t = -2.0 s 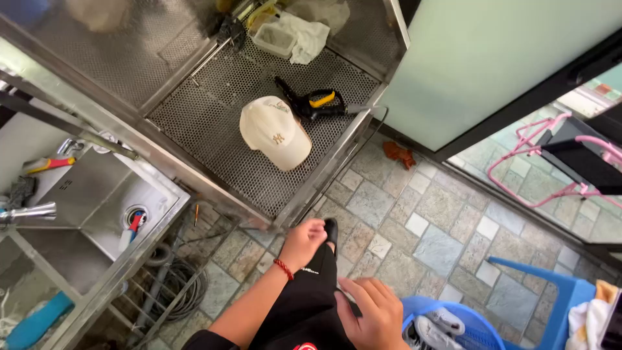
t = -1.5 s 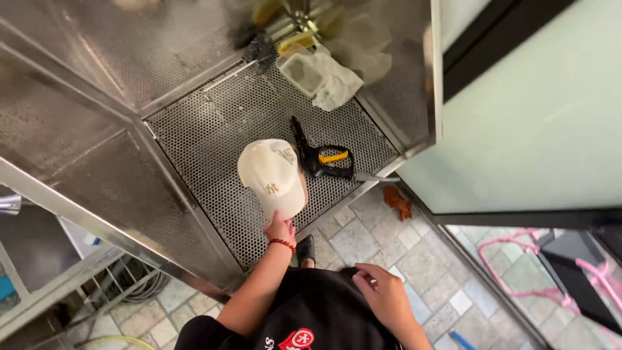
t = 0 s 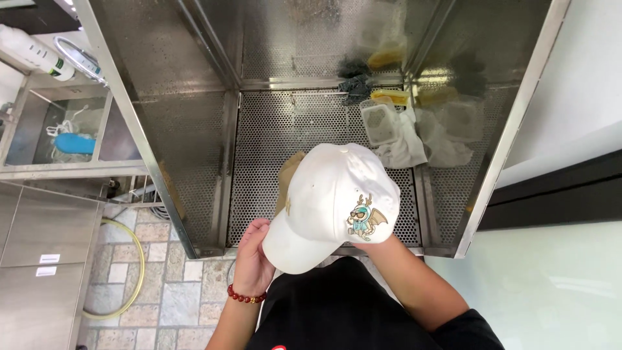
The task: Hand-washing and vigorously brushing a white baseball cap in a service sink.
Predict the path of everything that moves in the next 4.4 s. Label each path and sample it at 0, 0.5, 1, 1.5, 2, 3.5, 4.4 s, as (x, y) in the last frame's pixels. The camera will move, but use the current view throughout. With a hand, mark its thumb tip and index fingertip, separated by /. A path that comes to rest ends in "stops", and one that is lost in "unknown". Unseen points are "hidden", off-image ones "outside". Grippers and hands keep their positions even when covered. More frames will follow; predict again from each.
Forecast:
white baseball cap: (330, 204) (320, 229) (248, 263) (289, 218) (330, 186) outside outside
left hand: (264, 227)/(268, 222) (261, 260)/(254, 252) (279, 270)/(271, 286) (312, 283)/(307, 284) (287, 251)/(275, 245) outside/(22, 349) (36, 181)/(40, 173)
right hand: (351, 195)/(331, 180) (372, 173)/(332, 157) (334, 212)/(308, 211) (369, 203)/(323, 191) (363, 194)/(336, 188) (83, 301)/(90, 292) (104, 175)/(110, 174)

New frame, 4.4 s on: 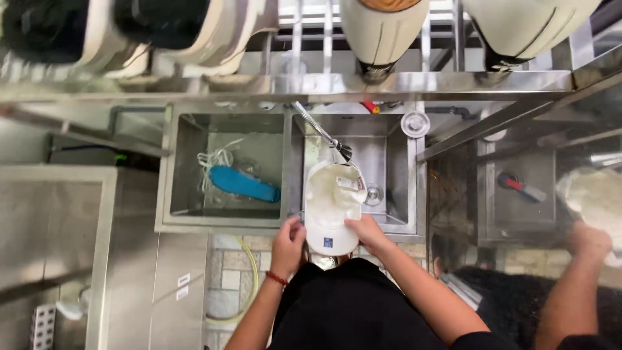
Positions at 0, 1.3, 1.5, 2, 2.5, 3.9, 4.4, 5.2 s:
white baseball cap: (333, 204) (354, 169) (353, 168) (339, 183) (345, 178) (365, 176) (333, 170) (347, 168)
left hand: (304, 228)/(300, 217) (326, 151)/(341, 155) (327, 151)/(341, 153) (319, 166)/(331, 159) (320, 164)/(335, 162) (331, 150)/(337, 162) (305, 148)/(310, 145) (315, 146)/(318, 140)
right hand: (347, 219)/(342, 216) (362, 189)/(359, 178) (362, 185)/(362, 177) (358, 163)/(359, 162) (380, 149)/(379, 152) (387, 180)/(391, 161) (358, 172)/(355, 173) (375, 176)/(378, 163)

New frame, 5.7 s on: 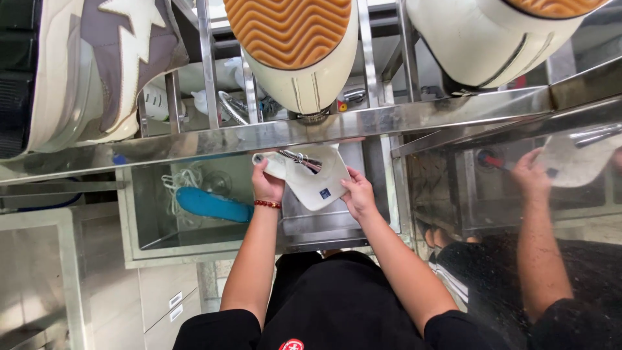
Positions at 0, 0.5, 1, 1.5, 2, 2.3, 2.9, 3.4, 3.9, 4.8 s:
white baseball cap: (309, 176) (303, 173) (331, 162) (326, 173) (323, 189) (324, 190) (327, 170) (328, 165) (320, 169) (327, 181)
left hand: (264, 162)/(269, 152) (271, 165)/(266, 161) (300, 161)/(314, 157) (303, 164)/(319, 161) (312, 167)/(325, 163) (307, 172)/(316, 165) (298, 159)/(308, 166) (310, 168)/(313, 165) (292, 166)/(299, 164) (305, 167)/(318, 166)
right hand: (343, 180)/(344, 168) (332, 173)/(333, 159) (333, 188)/(328, 175) (330, 185)/(334, 165) (319, 164)/(326, 146) (340, 164)/(334, 163) (347, 165)/(343, 160) (338, 158)/(339, 148) (334, 168)/(331, 157) (346, 190)/(336, 203)

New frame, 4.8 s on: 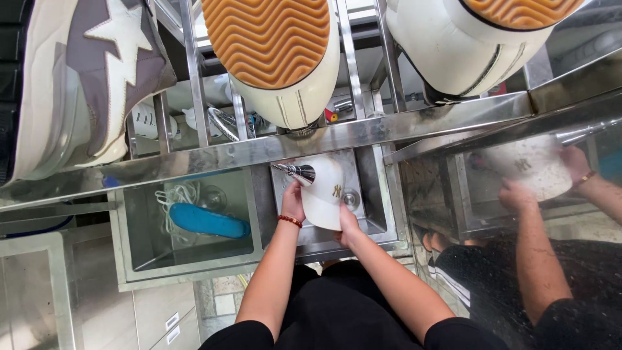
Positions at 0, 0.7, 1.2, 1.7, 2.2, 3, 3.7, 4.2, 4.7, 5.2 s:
white baseball cap: (322, 191) (306, 192) (312, 195) (325, 191) (325, 199) (322, 174) (314, 193) (313, 186) (310, 193) (325, 189)
left hand: (299, 178)/(312, 175) (297, 180)/(308, 174) (312, 199)/(316, 186) (308, 179)/(317, 174) (320, 199)/(326, 190) (298, 177)/(307, 173) (300, 196)/(309, 183) (300, 190)/(309, 178) (315, 202)/(318, 191) (333, 218)/(332, 202)
right hand: (342, 198)/(332, 212) (311, 182)/(322, 167) (323, 163)/(319, 158) (342, 182)/(340, 169) (328, 182)/(327, 180) (334, 188)/(341, 181) (331, 184)/(334, 177) (326, 191)/(331, 184) (321, 181)/(318, 173) (324, 180)/(327, 169)

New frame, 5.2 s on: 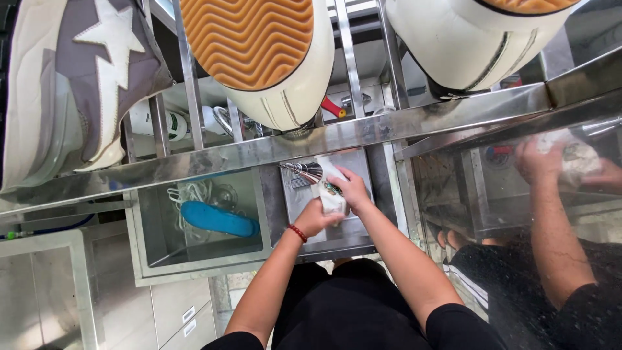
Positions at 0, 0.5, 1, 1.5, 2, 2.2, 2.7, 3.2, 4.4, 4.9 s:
white baseball cap: (330, 189) (330, 195) (330, 190) (332, 192) (330, 187) (322, 181) (317, 186) (295, 186) (345, 182) (337, 193)
left hand: (338, 218)/(338, 202) (321, 182)/(324, 182) (321, 174)/(321, 172) (327, 192)/(326, 182) (326, 194)/(328, 188) (326, 207)/(334, 198) (299, 187)/(282, 180) (275, 200)/(264, 179) (327, 171)/(313, 165) (307, 183)/(319, 180)
right hand: (330, 180)/(333, 169) (332, 180)/(335, 169) (334, 177)/(335, 166) (328, 188)/(340, 169) (335, 186)/(337, 175) (338, 185)/(337, 183) (345, 197)/(340, 188) (327, 176)/(324, 172) (368, 183)/(360, 173) (367, 174)/(368, 163)

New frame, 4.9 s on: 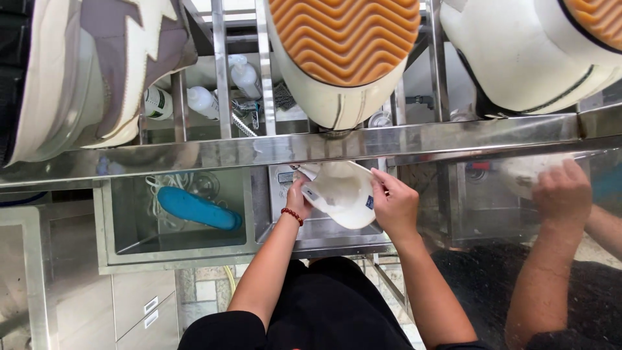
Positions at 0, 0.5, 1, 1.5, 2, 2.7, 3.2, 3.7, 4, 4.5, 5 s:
white baseball cap: (342, 193) (333, 192) (303, 188) (287, 185) (327, 168) (352, 179) (335, 192) (311, 190) (298, 190) (288, 202) (292, 195)
left hand: (301, 177)/(313, 175) (290, 185)/(306, 182) (262, 185)/(268, 180) (253, 201)/(255, 191) (274, 173)/(277, 173) (315, 171)/(313, 173) (291, 188)/(293, 191) (271, 180)/(268, 173) (264, 185)/(261, 178) (227, 189)/(231, 186) (235, 189)/(236, 190)
right hand: (376, 178)/(377, 167) (380, 179)/(382, 171) (339, 189)/(337, 182) (323, 176)/(322, 165) (366, 155)/(368, 148) (388, 167)/(395, 154) (382, 185)/(383, 174) (347, 182)/(344, 178) (326, 184)/(322, 175) (336, 183)/(333, 186) (340, 174)/(337, 175)

